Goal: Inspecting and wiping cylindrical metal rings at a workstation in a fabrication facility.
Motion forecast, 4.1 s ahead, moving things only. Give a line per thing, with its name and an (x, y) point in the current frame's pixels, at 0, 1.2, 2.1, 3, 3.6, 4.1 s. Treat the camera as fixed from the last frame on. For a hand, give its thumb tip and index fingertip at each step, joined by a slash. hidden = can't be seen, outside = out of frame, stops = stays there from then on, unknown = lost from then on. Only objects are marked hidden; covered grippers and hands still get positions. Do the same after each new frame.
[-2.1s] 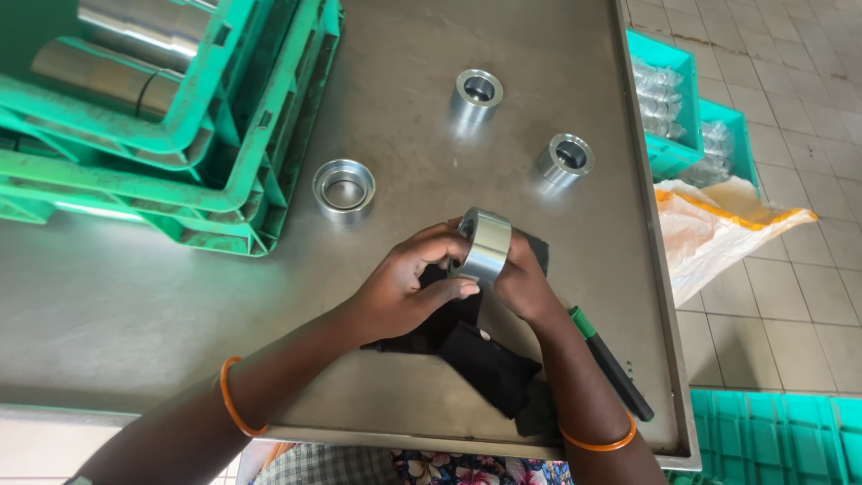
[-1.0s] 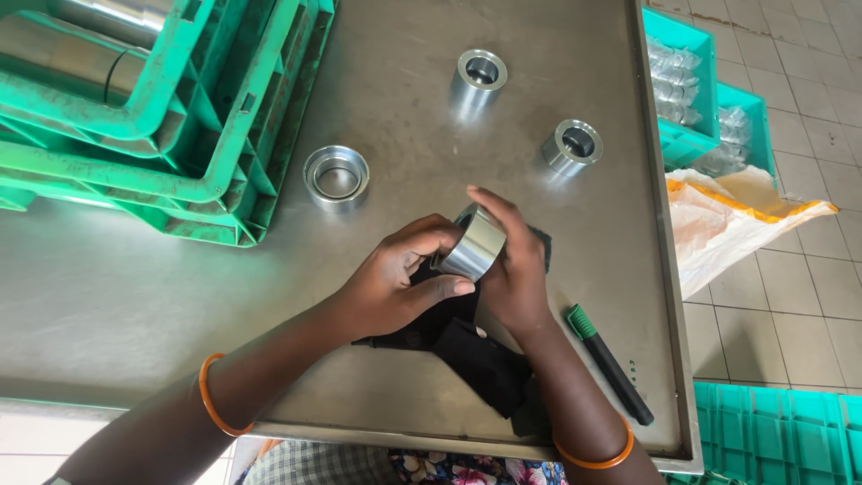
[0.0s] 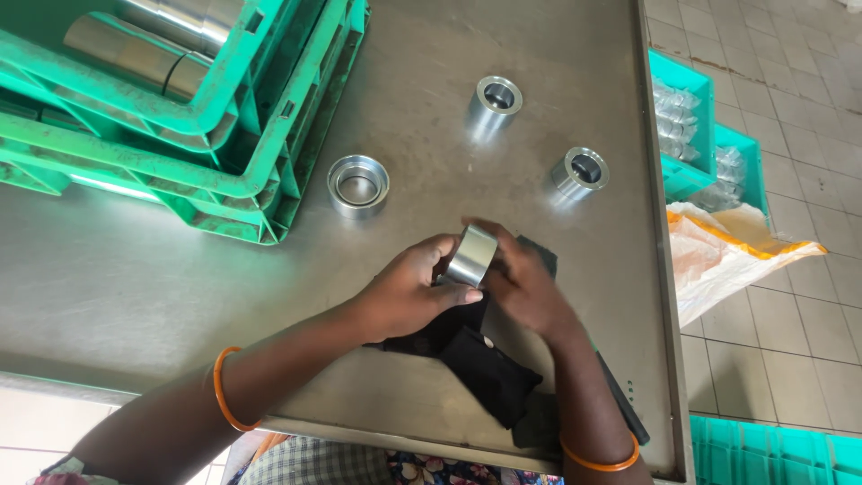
shiny metal ring: (469, 256) (484, 303) (476, 290) (482, 292) (479, 283) (473, 236)
left hand: (477, 295)/(482, 259) (495, 325)/(486, 304) (479, 318)/(492, 295) (473, 320)/(492, 300) (482, 316)/(483, 282) (464, 282)/(477, 255)
right hand: (495, 265)/(480, 216) (414, 234)/(405, 226) (445, 222)/(430, 222) (470, 219)/(444, 225) (472, 222)/(466, 219) (470, 239)/(456, 210)

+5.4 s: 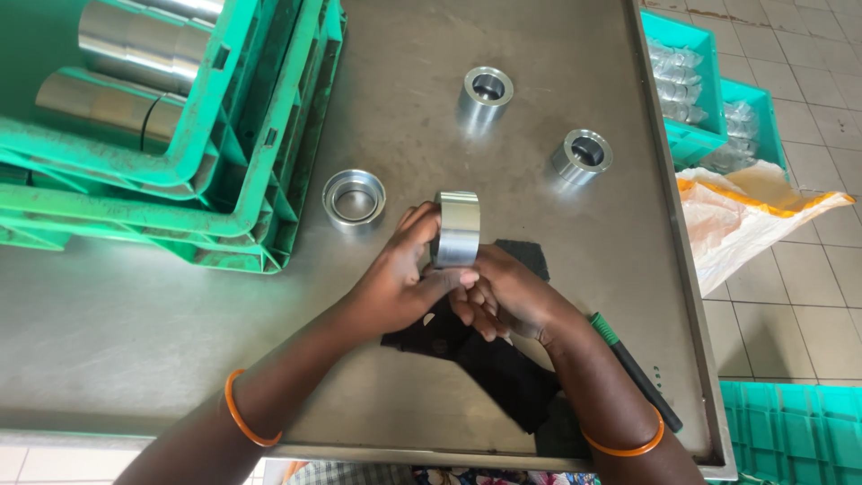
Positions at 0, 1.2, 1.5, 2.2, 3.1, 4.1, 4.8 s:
shiny metal ring: (457, 230) (483, 303) (487, 291) (478, 300) (480, 284) (470, 241) (481, 245)
left hand: (472, 275)/(466, 231) (485, 318)/(489, 297) (487, 318)/(493, 300) (483, 316)/(495, 293) (482, 317)/(493, 284) (462, 274)/(474, 254) (474, 290)/(483, 265)
right hand: (466, 250)/(448, 271) (427, 245)/(408, 219) (458, 218)/(433, 216) (416, 251)/(407, 228) (482, 203)/(453, 216) (473, 224)/(470, 206) (490, 234)/(475, 200)

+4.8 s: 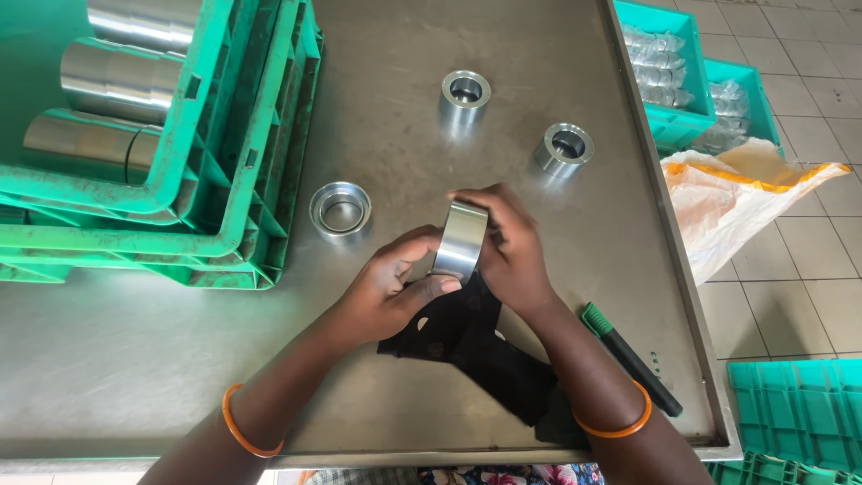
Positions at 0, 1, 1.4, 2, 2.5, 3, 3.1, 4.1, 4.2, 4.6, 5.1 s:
shiny metal ring: (461, 241) (437, 231) (422, 224) (426, 230) (396, 230) (398, 266) (377, 260) (401, 214) (393, 217) stops
shiny metal ring: (564, 150) (564, 150) (564, 150) (564, 150) (564, 150) (564, 150) (564, 150) (543, 182) (518, 186) (455, 246) (460, 248)
left hand: (456, 287)/(463, 261) (417, 237)/(435, 230) (375, 199)/(412, 205) (381, 202)/(415, 215) (332, 197)/(414, 199) (378, 219)/(428, 201) (360, 228)/(404, 179) (414, 250)/(425, 219) (419, 249)/(422, 212) (466, 286)/(467, 258) (468, 297)/(469, 266)
right hand: (471, 229)/(451, 198) (446, 242)/(438, 190) (454, 223)/(439, 185) (414, 265)/(426, 206) (414, 284)/(405, 255) (376, 324)/(368, 271) (374, 346)/(361, 293) (536, 199)/(544, 178) (523, 199)/(527, 179) (467, 232)/(448, 201) (457, 237)/(444, 210)

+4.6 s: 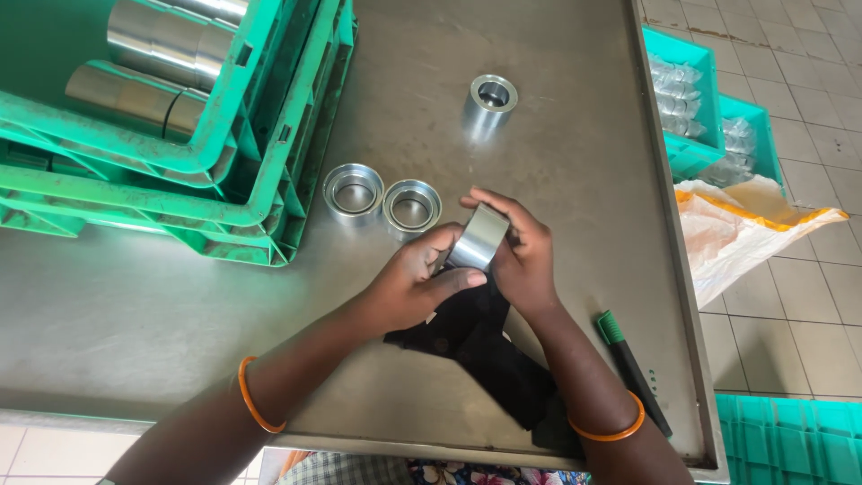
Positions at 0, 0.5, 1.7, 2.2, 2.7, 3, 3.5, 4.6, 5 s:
shiny metal ring: (478, 238) (485, 240) (468, 238) (450, 238) (469, 290) (485, 286) (487, 276) (480, 289) (481, 285)
left hand: (480, 281)/(483, 255) (483, 291)/(486, 261) (471, 291)/(472, 248) (464, 279)/(465, 245) (485, 318)/(483, 293) (495, 317)/(504, 298) (503, 307)/(505, 288) (490, 316)/(496, 282) (489, 315)/(496, 287)
right hand: (483, 231)/(469, 197) (473, 233)/(464, 206) (463, 240)/(458, 208) (489, 234)/(466, 199) (500, 202)/(487, 214) (469, 210)/(441, 206) (465, 204)/(442, 200) (438, 230)/(422, 217) (470, 205)/(446, 197)

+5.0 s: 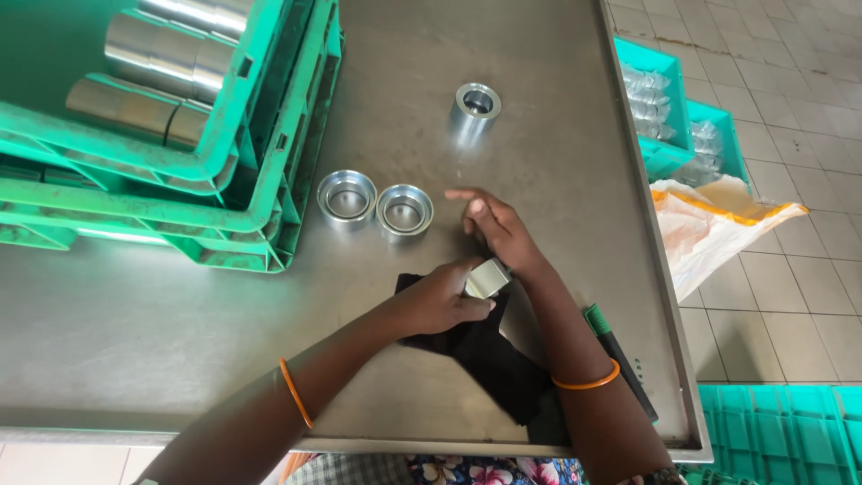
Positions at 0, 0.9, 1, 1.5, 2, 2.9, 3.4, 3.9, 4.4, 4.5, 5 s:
shiny metal ring: (486, 279) (474, 290) (472, 291) (484, 285) (471, 300) (479, 287) (476, 287) (477, 289) (487, 288) stops
left hand: (492, 309)/(497, 281) (480, 309)/(488, 289) (484, 317)/(486, 294) (475, 324)/(493, 295) (468, 321)/(480, 299) (471, 318)/(494, 288) (470, 320)/(493, 288) (471, 325)/(494, 293) (479, 322)/(500, 292) stops
right hand: (473, 200)/(447, 191) (401, 284)/(393, 244) (428, 252)/(414, 216) (495, 204)/(468, 188) (423, 243)/(403, 206) (456, 212)/(435, 207) (450, 220)/(437, 216) (455, 221)/(442, 220) (478, 212)/(455, 220) (478, 214)/(458, 222) (492, 202)/(461, 216)

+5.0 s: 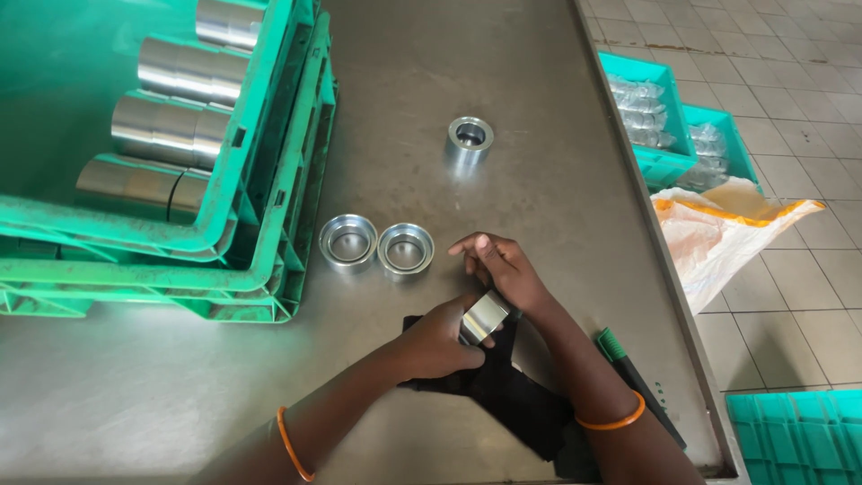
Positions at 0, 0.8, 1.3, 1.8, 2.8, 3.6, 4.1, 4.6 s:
shiny metal ring: (483, 318) (467, 270) (470, 275) (468, 263) (424, 252) (398, 253) (405, 281) (408, 246)
left hand: (480, 356)/(494, 320) (467, 303)/(473, 281) (473, 311)/(476, 290) (472, 305)/(470, 285) (384, 224)/(413, 235) (344, 219)/(416, 214) (397, 252)/(401, 199) (438, 273)/(435, 233)
right hand: (479, 238)/(453, 253) (470, 254)/(463, 239) (476, 259)/(464, 223) (464, 268)/(451, 239) (460, 241)/(444, 217) (418, 310)/(410, 277) (410, 364)/(392, 319) (452, 294)/(446, 269)

